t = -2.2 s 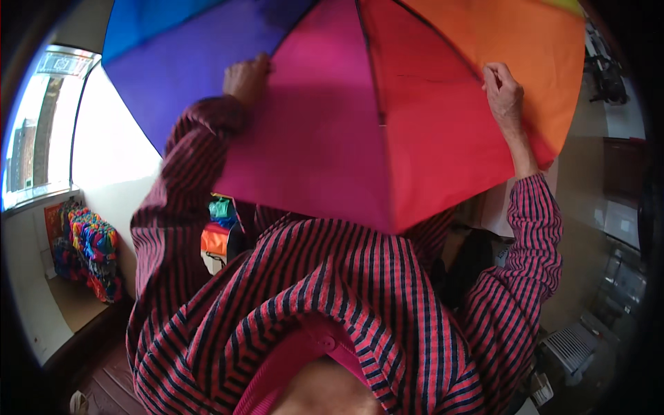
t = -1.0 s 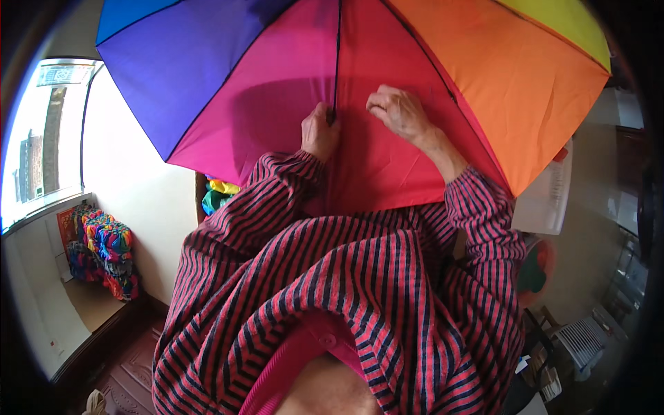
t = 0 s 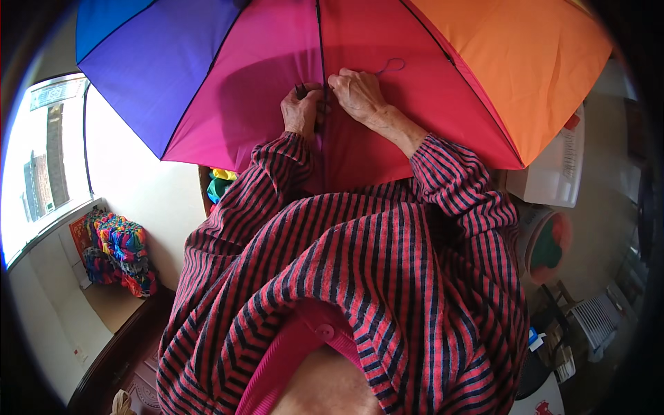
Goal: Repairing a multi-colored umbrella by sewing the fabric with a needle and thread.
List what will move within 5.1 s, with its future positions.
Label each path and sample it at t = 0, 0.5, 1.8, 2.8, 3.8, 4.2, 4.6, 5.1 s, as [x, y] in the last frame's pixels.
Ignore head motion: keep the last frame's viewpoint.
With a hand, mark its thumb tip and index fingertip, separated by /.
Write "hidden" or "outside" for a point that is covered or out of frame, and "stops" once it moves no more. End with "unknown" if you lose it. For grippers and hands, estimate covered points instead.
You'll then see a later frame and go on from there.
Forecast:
rainbow umbrella: [332, 67] [329, 66] [328, 64] [332, 59] [328, 58] [327, 60] [328, 59] [332, 47]
sewing needle with thread: [329, 82] [326, 81] [327, 85] [328, 77] [360, 40] [327, 82] [325, 60] [300, 59]
left hand: [322, 89]/[324, 91] [310, 86]/[315, 89] [321, 89]/[323, 88] [313, 86]/[316, 89] [325, 93]/[324, 91] [324, 91]/[325, 89] [317, 94]/[313, 91] [313, 88]/[308, 87]
right hand: [337, 84]/[340, 85] [337, 83]/[339, 81] [336, 84]/[337, 85] [332, 81]/[338, 82] [367, 41]/[371, 46] [337, 84]/[338, 84] [328, 76]/[330, 75] [300, 71]/[305, 69]

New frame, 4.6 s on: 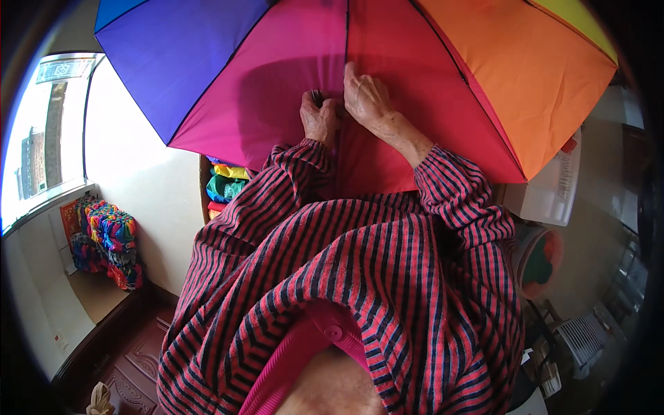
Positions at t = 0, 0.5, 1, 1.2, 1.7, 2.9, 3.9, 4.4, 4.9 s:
small black thread snips: [317, 99] [317, 99] [313, 89] [306, 103] [311, 104] hidden [310, 96] [334, 90] [330, 93]
sewing needle with thread: [347, 68] [327, 64] [346, 37] [332, 81] [334, 84] [329, 25] [334, 83] [317, 23] [261, 18]
left hand: [334, 101]/[330, 98] [331, 94]/[325, 93] [329, 84]/[330, 88] [315, 82]/[319, 83] [317, 82]/[319, 83] [332, 108]/[343, 94] [328, 86]/[330, 89] [340, 88]/[335, 89] [340, 96]/[327, 95]
right hand: [348, 85]/[349, 84] [326, 75]/[330, 74] [350, 47]/[352, 44] [341, 83]/[342, 83] [344, 89]/[345, 89] [333, 23]/[335, 26] [336, 76]/[339, 75] [313, 22]/[317, 27] [271, 5]/[273, 7]

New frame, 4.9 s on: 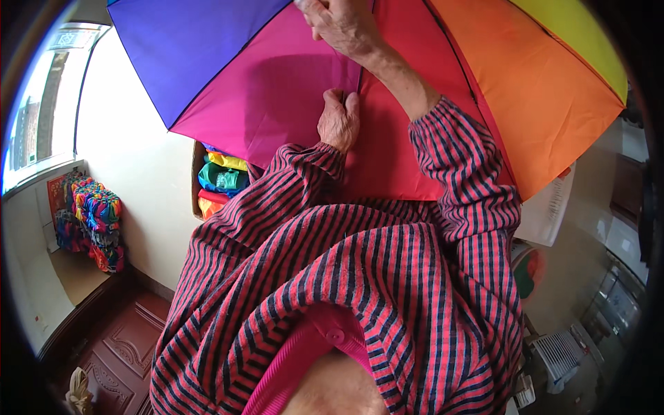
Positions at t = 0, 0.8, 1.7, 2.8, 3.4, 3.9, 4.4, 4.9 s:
rainbow umbrella: [367, 73] [377, 50] [386, 30] [381, 30] stops
small black thread snips: [345, 91] [339, 95] [339, 18] [335, 16] [334, 17] [334, 17] [338, 17] [346, 17]
sewing needle with thread: [299, 3] [372, 28] [379, 13] [382, 8] [381, 9] [382, 11] [381, 12] [454, 17]
left hand: [355, 95]/[342, 92] [350, 82]/[343, 83] [356, 14]/[361, 16] [353, 14]/[357, 19] [352, 14]/[356, 17] [352, 14]/[358, 17] [357, 14]/[360, 17] [370, 20]/[361, 15]
right hand: outside [380, 37]/[374, 35] [387, 19]/[388, 22] [390, 12]/[392, 14] [390, 15]/[392, 15] [389, 14]/[392, 14] [387, 13]/[388, 13] [419, 3]/[418, 7]

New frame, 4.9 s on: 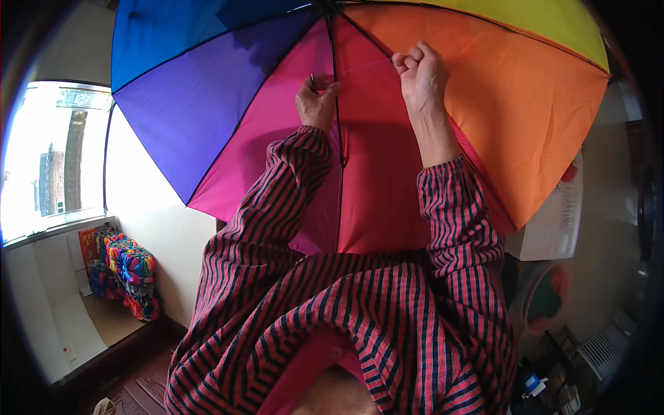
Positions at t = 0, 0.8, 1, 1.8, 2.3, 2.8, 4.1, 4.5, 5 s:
small black thread snips: [313, 84] [312, 89] [319, 80] [314, 81] [325, 87] [327, 89] [316, 88] [322, 91] [306, 84]
sewing needle with thread: [407, 54] [340, 73] [342, 74] [340, 75] [391, 38] [425, 40] [331, 59] [312, 32] [331, 66]
left hand: [335, 81]/[327, 78] [321, 82]/[325, 81] [330, 77]/[335, 78] [332, 76]/[333, 77] [341, 83]/[331, 79] [338, 84]/[330, 77] [332, 82]/[325, 80] [339, 81]/[328, 70] [320, 67]/[322, 68]
right hand: [370, 52]/[370, 56] [349, 76]/[349, 74] [350, 76]/[350, 73] [347, 75]/[350, 71] [391, 42]/[390, 45] [419, 42]/[420, 47] [340, 67]/[342, 66] [314, 30]/[317, 38] [338, 64]/[343, 61]

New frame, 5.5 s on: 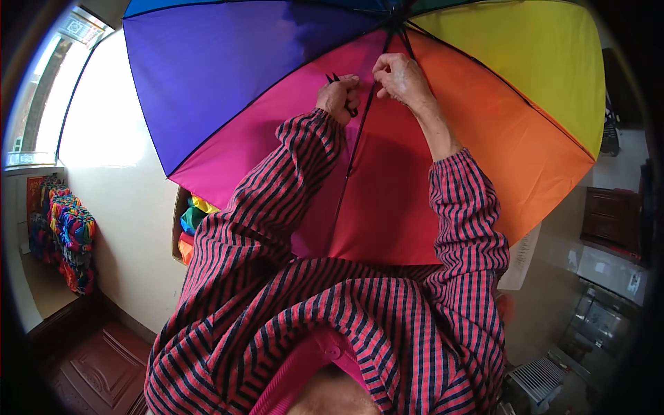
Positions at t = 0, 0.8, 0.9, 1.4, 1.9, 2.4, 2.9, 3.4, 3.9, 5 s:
small black thread snips: [341, 91] [340, 70] [341, 70] [345, 65] [351, 68] [340, 83] [349, 89] [345, 90] [353, 100] [343, 87]
sewing needle with thread: [373, 73] [369, 77] [376, 80] [377, 77] [445, 78] [373, 70] [370, 80] [403, 47] [396, 40] [366, 70]
left hand: [356, 77]/[356, 78] [364, 74]/[363, 73] [364, 73]/[363, 72] [367, 71]/[365, 70] [372, 77]/[369, 77] [359, 67]/[359, 69] [360, 72]/[362, 74] [366, 86]/[365, 87] [367, 91]/[365, 82] [357, 68]/[358, 71]
right hand: [379, 74]/[378, 77] [384, 77]/[379, 73] [389, 73]/[384, 73] [383, 83]/[384, 86] [445, 70]/[443, 71] [379, 71]/[382, 66] [376, 79]/[373, 79] [404, 40]/[402, 45] [395, 37]/[396, 41] [375, 73]/[375, 69]

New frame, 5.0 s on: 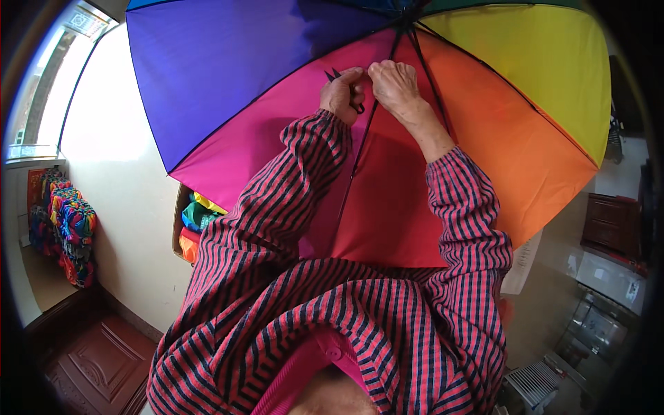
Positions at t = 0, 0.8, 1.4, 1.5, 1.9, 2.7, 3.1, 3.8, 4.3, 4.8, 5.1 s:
rainbow umbrella: [380, 102] [376, 103] [371, 99] [374, 100] [375, 103] [378, 101] [381, 115] [385, 112] [379, 120] [371, 144] [372, 145]
small black thread snips: [344, 88] [361, 83] hidden hidden hidden [348, 122] [353, 138] [361, 162] [357, 161] [342, 158] [339, 157]
sewing needle with thread: [368, 72] [367, 35] [306, 44] [303, 49] [284, 62] [432, 114] [488, 149] [437, 175] [502, 154] [398, 130] [367, 160]
left hand: [360, 70]/[360, 72] [377, 85]/[373, 88] [367, 79]/[361, 78] [363, 86]/[357, 84] [375, 93]/[368, 88] [366, 123]/[352, 115] [320, 121]/[312, 109] [363, 162]/[352, 152] [359, 163]/[350, 156] [361, 167]/[357, 169] [360, 166]/[356, 167]
right hand: [377, 75]/[377, 71] [365, 38]/[366, 41] [313, 60]/[316, 55] [307, 67]/[308, 63] [294, 81]/[294, 70] [270, 237]/[278, 234] [487, 153]/[489, 152] [443, 188]/[442, 183] [500, 158]/[501, 154] [393, 140]/[396, 143] [374, 166]/[376, 167]

